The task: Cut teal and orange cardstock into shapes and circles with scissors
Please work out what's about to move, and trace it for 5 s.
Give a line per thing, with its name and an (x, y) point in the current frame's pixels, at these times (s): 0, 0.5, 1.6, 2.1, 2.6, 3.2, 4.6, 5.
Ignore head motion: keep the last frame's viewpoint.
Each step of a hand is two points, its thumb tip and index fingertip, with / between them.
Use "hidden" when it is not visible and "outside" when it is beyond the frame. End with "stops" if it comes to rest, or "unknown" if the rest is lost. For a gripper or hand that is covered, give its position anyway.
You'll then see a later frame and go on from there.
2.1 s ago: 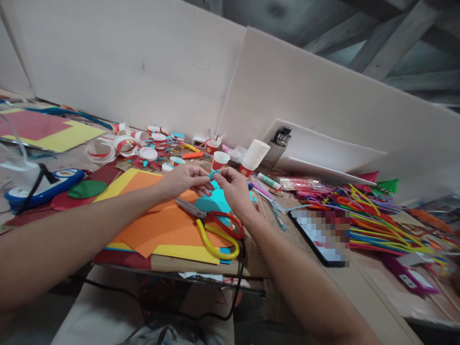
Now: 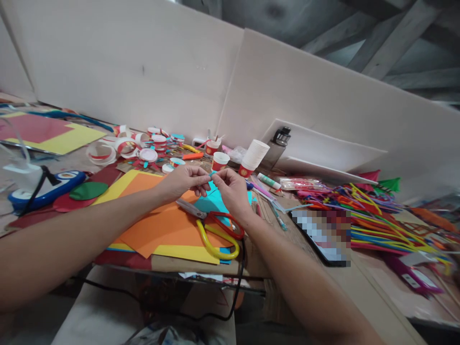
scissors with yellow and red handles: (208, 220) (207, 219) (221, 187) (217, 186) (217, 185) (218, 185) (244, 173) (242, 175)
small teal cardstock strip: (212, 175) (199, 158) (202, 156) (206, 160) (206, 161) (206, 162) (215, 175) (217, 179)
left hand: (212, 178)/(209, 185) (199, 161)/(198, 165) (202, 159)/(201, 161) (207, 165)/(205, 166) (207, 166)/(203, 168) (207, 165)/(202, 168) (216, 176)/(210, 183) (217, 182)/(213, 192)
right hand: (213, 175)/(215, 181) (207, 202)/(211, 205) (215, 196)/(213, 175) (208, 191)/(209, 186) (207, 191)/(208, 187) (207, 191)/(209, 185) (225, 181)/(234, 166) (222, 183)/(230, 169)

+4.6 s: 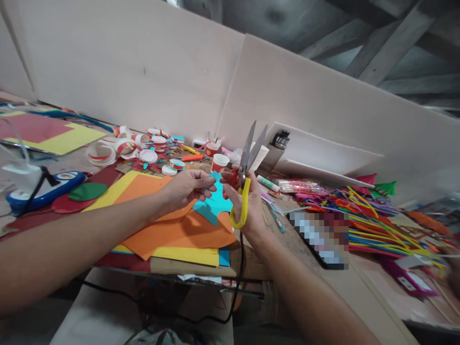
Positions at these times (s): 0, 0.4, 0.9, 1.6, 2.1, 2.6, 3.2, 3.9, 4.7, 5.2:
small teal cardstock strip: (215, 177) (217, 181) (216, 187) (217, 182) (220, 185) (219, 185) (220, 186) (218, 183) (222, 186) (222, 187)
left hand: (215, 178)/(210, 185) (217, 184)/(213, 194) (218, 181)/(215, 189) (220, 187)/(218, 195) (222, 190)/(219, 197) (220, 189)/(218, 198) (222, 190)/(220, 198) (220, 185)/(211, 196) (224, 192)/(217, 200) (224, 191)/(218, 201)
right hand: (225, 183)/(234, 168) (222, 185)/(230, 171) (221, 186)/(230, 174) (221, 186)/(231, 174) (221, 186)/(228, 176) (221, 187)/(230, 176) (222, 186)/(230, 177) (228, 182)/(236, 174) (222, 186)/(230, 179) (223, 187)/(231, 179)

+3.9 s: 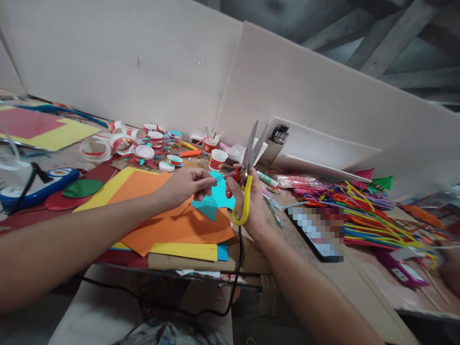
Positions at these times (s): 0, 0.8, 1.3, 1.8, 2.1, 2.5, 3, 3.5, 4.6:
scissors with yellow and red handles: (245, 174) (240, 176) (239, 177) (236, 177) (236, 177) (228, 183) (223, 187) stops
small teal cardstock strip: (216, 178) (220, 182) (220, 182) (214, 189) (216, 182) (212, 169) (210, 165) stops
left hand: (218, 180)/(209, 191) (222, 187)/(215, 196) (222, 186)/(216, 196) (218, 180)/(218, 194) (220, 186)/(215, 194) (213, 170)/(211, 177) stops
right hand: (226, 178)/(234, 169) (220, 181)/(228, 174) (221, 182)/(229, 174) (220, 183)/(227, 174) (218, 182)/(226, 174) (217, 187)/(219, 182) (211, 191)/(213, 185) (211, 191)/(212, 186) (211, 190)/(212, 191)

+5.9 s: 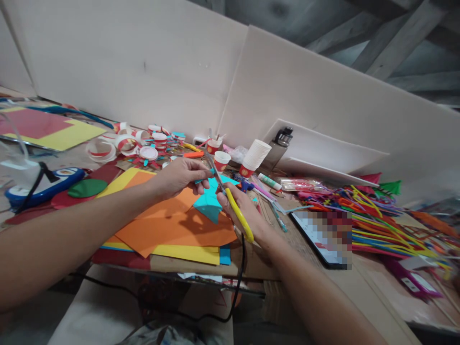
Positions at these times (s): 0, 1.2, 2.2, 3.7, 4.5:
scissors with yellow and red handles: (227, 193) (224, 197) (241, 180) (223, 187) (223, 186)
small teal cardstock strip: (211, 172) (203, 176) (215, 177) (211, 162) (213, 164)
left hand: (214, 174)/(211, 179) (206, 180)/(204, 182) (214, 178)/(213, 182) (210, 166)/(207, 166) (212, 167)/(209, 167)
right hand: (216, 197)/(218, 197) (214, 203)/(221, 206) (224, 184)/(229, 179) (212, 191)/(212, 187) (212, 191)/(212, 188)

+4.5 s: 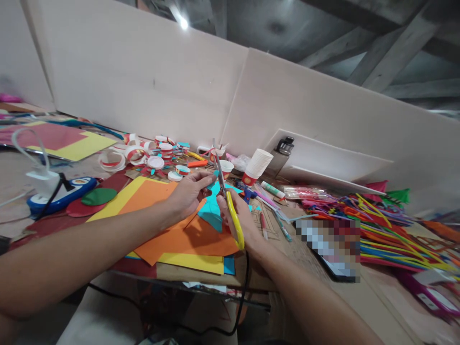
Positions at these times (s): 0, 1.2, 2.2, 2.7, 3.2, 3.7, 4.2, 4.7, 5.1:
scissors with yellow and red handles: (226, 195) (228, 200) (216, 226) stops
small teal cardstock strip: (216, 173) (202, 163) (209, 172) (215, 182) (232, 161) (230, 159) (229, 170) (229, 173) (229, 176)
left hand: (216, 177)/(213, 176) (204, 166)/(200, 168) (209, 174)/(205, 179) (218, 188)/(215, 193) (215, 189)/(212, 195) (215, 187)/(213, 192) (212, 182)/(209, 188) (211, 182)/(206, 188) (205, 188)/(204, 190)
right hand: (216, 200)/(216, 197) (221, 205)/(225, 203) (218, 220)/(218, 209) (219, 182)/(218, 187) (240, 156)/(237, 160) (238, 155)/(234, 156) (232, 169)/(229, 170) (214, 195)/(217, 195) (216, 194)/(216, 198)

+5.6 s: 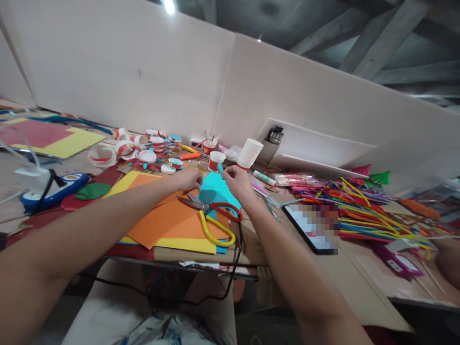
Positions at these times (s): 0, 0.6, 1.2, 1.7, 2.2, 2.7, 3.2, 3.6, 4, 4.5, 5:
small teal cardstock strip: hidden hidden (208, 167) (210, 170) (213, 175) (214, 179) (210, 177) (212, 175) (210, 168) stops
left hand: (197, 188)/(198, 189) (199, 186)/(202, 188) (212, 169)/(209, 170) (212, 171)/(209, 176) (214, 184)/(213, 181) (215, 177)/(215, 177) (214, 173)/(214, 173) (215, 178)/(212, 180) (212, 170)/(208, 172) stops
right hand: (225, 173)/(223, 176) (223, 177)/(222, 181) (219, 175)/(220, 178) (213, 179)/(216, 175) (217, 179)/(220, 183) (217, 178)/(218, 180) (215, 180)/(217, 182) (213, 182)/(214, 189) (218, 173)/(214, 180) (215, 176)/(215, 182) (211, 178)/(211, 184)

